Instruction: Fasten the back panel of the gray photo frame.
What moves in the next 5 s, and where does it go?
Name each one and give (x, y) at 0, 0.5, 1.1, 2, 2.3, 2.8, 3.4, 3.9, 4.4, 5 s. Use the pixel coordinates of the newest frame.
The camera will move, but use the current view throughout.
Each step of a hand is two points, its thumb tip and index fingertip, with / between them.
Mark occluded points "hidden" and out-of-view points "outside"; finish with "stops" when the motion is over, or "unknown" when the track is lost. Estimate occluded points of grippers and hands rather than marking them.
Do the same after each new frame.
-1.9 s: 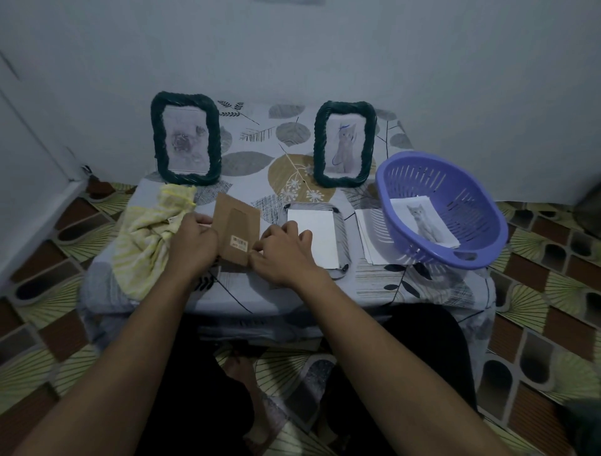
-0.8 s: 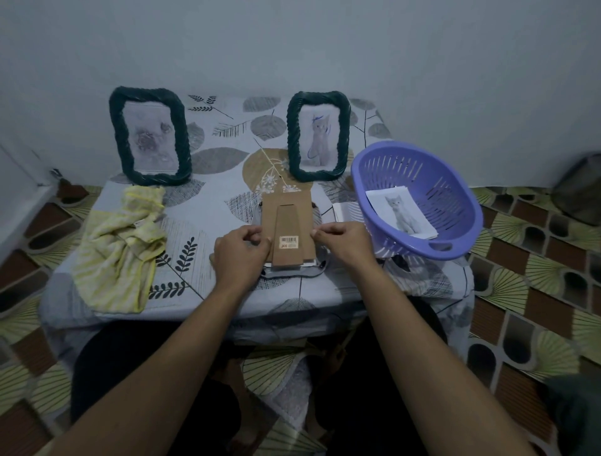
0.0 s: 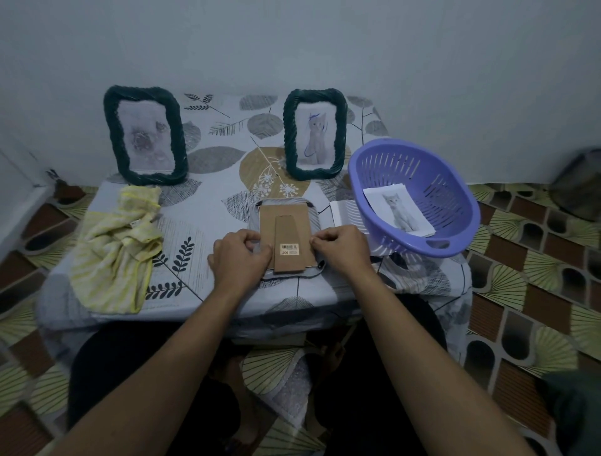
left hand: (268, 242)/(261, 236) (263, 236)/(259, 227) (270, 241)/(258, 237) (261, 207)/(260, 202) (260, 209)/(263, 206) (253, 209)/(261, 200) (271, 244)/(245, 214) (275, 250)/(246, 214) stops
right hand: (314, 238)/(312, 238) (310, 242)/(311, 235) (294, 227)/(296, 207) (287, 229)/(289, 209) (287, 230)/(289, 209) (287, 229)/(289, 209) (287, 229)/(289, 208) (305, 217)/(302, 202) (307, 218)/(311, 213) (307, 219)/(306, 206)

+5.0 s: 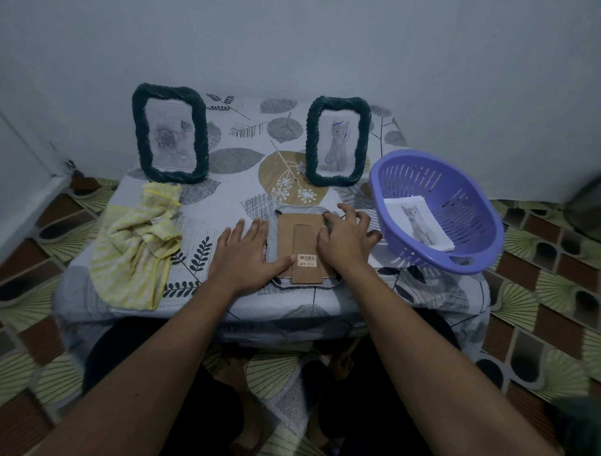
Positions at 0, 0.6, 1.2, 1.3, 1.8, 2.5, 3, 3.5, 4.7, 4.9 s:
left hand: (294, 255)/(265, 217) (294, 255)/(265, 217) (286, 267)/(285, 241) (285, 276)/(285, 254) (288, 279)/(286, 267) (287, 271)/(279, 271) (297, 251)/(267, 219) stops
right hand: (326, 226)/(325, 213) (323, 232)/(328, 212) (312, 239)/(314, 219) (312, 239)/(314, 219) (312, 239)/(314, 221) (312, 238)/(314, 220) (312, 239)/(314, 220) (312, 240)/(313, 221) (334, 272)/(337, 266) (336, 270)/(330, 264)

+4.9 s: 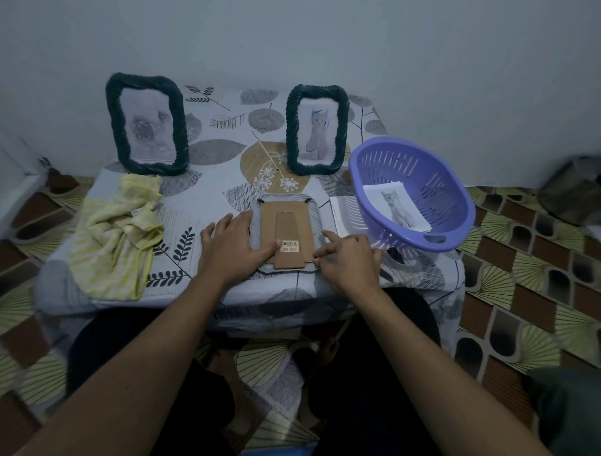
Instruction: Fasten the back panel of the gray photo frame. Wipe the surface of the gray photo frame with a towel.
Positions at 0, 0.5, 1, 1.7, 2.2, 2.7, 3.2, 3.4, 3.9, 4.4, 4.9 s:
gray photo frame: (287, 234) (287, 234) (285, 233) (262, 233) (233, 218) (283, 217) (255, 228) (244, 231) (239, 219) (240, 219) (233, 227)
brown cardboard back panel: (286, 234) (286, 234) (285, 234) (261, 233) (237, 217) hidden hidden hidden hidden hidden hidden
yellow striped towel: (117, 237) (117, 237) (117, 237) (117, 237) (117, 237) (117, 237) (110, 233) (118, 234) (179, 238) (200, 233) (213, 215)
left hand: (279, 239)/(250, 209) (279, 238)/(250, 209) (280, 238)/(245, 214) (224, 222)/(231, 212) (208, 192)/(211, 178) (247, 215)/(267, 207) (159, 234)/(131, 213) (147, 237)/(135, 223) (239, 220)/(240, 196) (261, 221)/(249, 185) (239, 176)/(207, 147)
right hand: (319, 254)/(313, 248) (316, 259)/(309, 256) (300, 232)/(301, 221) (267, 234)/(265, 226) (256, 219)/(245, 215) (298, 189)/(278, 199) (272, 211)/(260, 215) (263, 218)/(253, 217) (262, 204)/(253, 200) (272, 201)/(253, 205) (256, 202)/(238, 205)

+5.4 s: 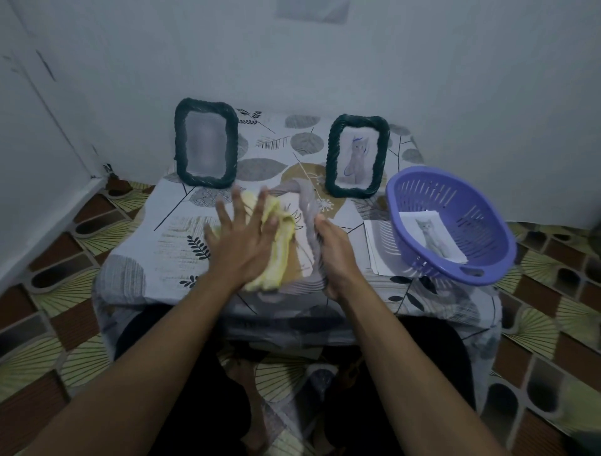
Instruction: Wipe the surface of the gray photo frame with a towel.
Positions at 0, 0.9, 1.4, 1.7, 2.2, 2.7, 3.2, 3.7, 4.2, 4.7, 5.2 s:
yellow striped towel: (263, 241) (250, 221) (264, 240) (263, 232) (254, 227) (238, 229) (260, 247) (235, 216) (244, 219) (250, 232) (253, 239)
left hand: (276, 218)/(262, 188) (244, 186)/(235, 175) (255, 207)/(244, 198) (262, 201)/(244, 180) (288, 207)/(277, 167) (225, 189)/(224, 210) (301, 238)/(280, 200) (250, 193)/(225, 177) (260, 188)/(259, 184) (302, 194)/(306, 192) (307, 200)/(309, 196)
right hand: (317, 220)/(300, 216) (308, 221)/(292, 219) (319, 206)/(304, 225) (318, 210)/(303, 226) (309, 217)/(288, 224) (333, 206)/(306, 215) (336, 205)/(307, 210) (336, 198)/(310, 205) (341, 208)/(312, 212) (326, 207)/(300, 208) (325, 211)/(299, 215)

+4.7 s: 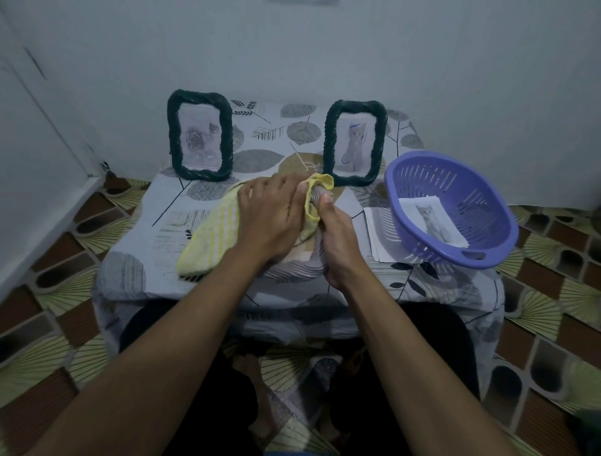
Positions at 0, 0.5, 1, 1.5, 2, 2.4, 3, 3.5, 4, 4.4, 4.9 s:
gray photo frame: (282, 230) (283, 232) (285, 230) (290, 232) (297, 226) (286, 225) (288, 229) (293, 228) (292, 223) (298, 212) (286, 198)
yellow striped towel: (246, 223) (248, 230) (244, 228) (235, 217) (264, 232) (259, 219) (267, 221) (242, 200) (255, 207) (252, 221) (256, 210)
left hand: (299, 183)/(303, 180) (304, 189)/(306, 185) (284, 192)/(271, 175) (259, 208)/(235, 178) (300, 238)/(294, 194) (302, 213)/(271, 184) (312, 224)/(294, 182) (264, 191)/(235, 177) (287, 232)/(265, 186) (272, 212)/(244, 194) (261, 210)/(235, 179)
right hand: (324, 195)/(297, 197) (323, 200)/(297, 205) (337, 193)/(307, 207) (350, 201)/(322, 209) (350, 186)/(321, 214) (341, 197)/(309, 203) (339, 200)/(310, 202) (345, 202)/(316, 208) (348, 194)/(318, 200) (353, 191)/(326, 192) (333, 213)/(324, 202)

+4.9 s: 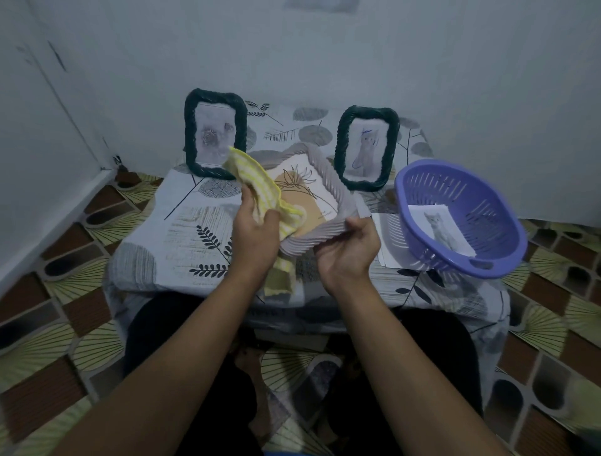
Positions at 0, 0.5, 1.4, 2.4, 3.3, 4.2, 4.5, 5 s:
gray photo frame: (299, 198) (319, 213) (322, 210) (296, 224) (302, 212) (287, 251) (300, 253) (307, 214)
yellow striped towel: (268, 209) (293, 223) (313, 221) (274, 178) (274, 250) (258, 203) (266, 215) (258, 209)
left hand: (273, 209)/(249, 178) (301, 232)/(295, 195) (336, 256)/(339, 217) (287, 179)/(274, 149) (272, 197)/(278, 217) (262, 170)/(263, 195) (284, 184)/(269, 217) (274, 203)/(250, 190)
right hand: (345, 215)/(335, 204) (352, 180)/(325, 192) (360, 188)/(329, 193) (330, 195)/(305, 207) (341, 190)/(322, 191) (314, 207)/(296, 233) (327, 205)/(304, 216) (357, 197)/(335, 200)

